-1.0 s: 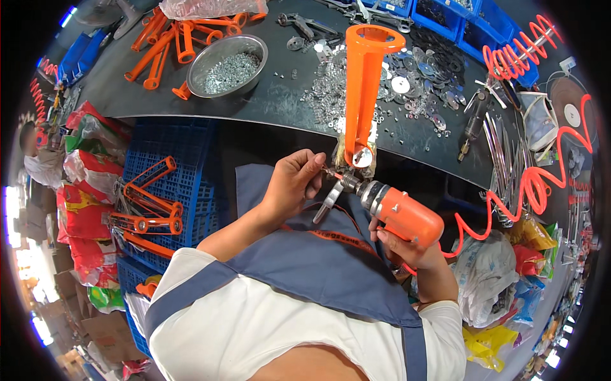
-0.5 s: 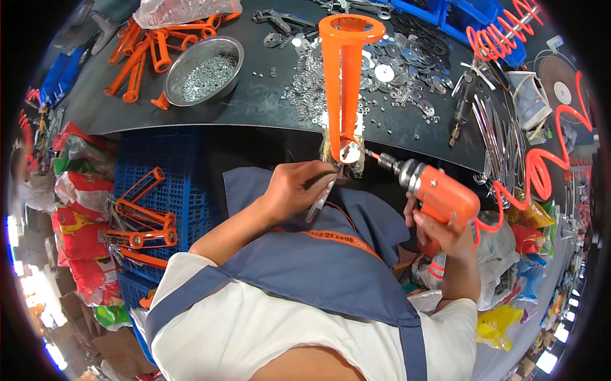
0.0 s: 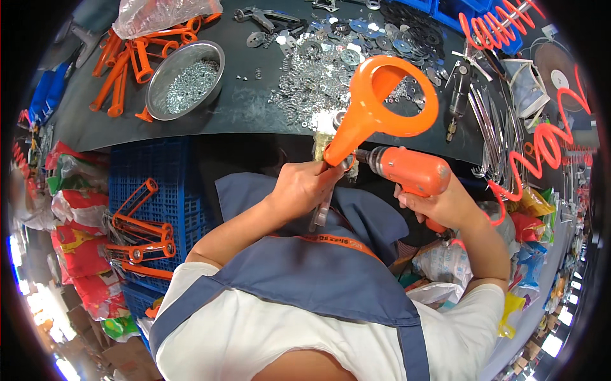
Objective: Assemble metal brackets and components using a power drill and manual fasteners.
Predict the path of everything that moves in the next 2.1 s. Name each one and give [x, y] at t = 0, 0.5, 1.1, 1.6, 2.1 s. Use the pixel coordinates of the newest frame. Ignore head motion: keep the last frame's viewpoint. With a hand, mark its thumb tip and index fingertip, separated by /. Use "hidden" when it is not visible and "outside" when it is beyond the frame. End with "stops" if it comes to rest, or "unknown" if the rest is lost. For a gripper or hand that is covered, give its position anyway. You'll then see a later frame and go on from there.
orange power drill: [411, 171] [376, 134] [444, 183] [416, 209] [411, 206]
orange bracket with ring end: [372, 107] [358, 105] [366, 102] stops
left hand: [335, 180]/[340, 170] [330, 179]/[340, 170] [281, 158]/[285, 152] [297, 172]/[307, 175] [296, 167]/[300, 180]
right hand: [402, 197]/[398, 182] [399, 163]/[378, 156] [428, 218]/[420, 178] [394, 242]/[387, 214] [390, 239]/[381, 213]

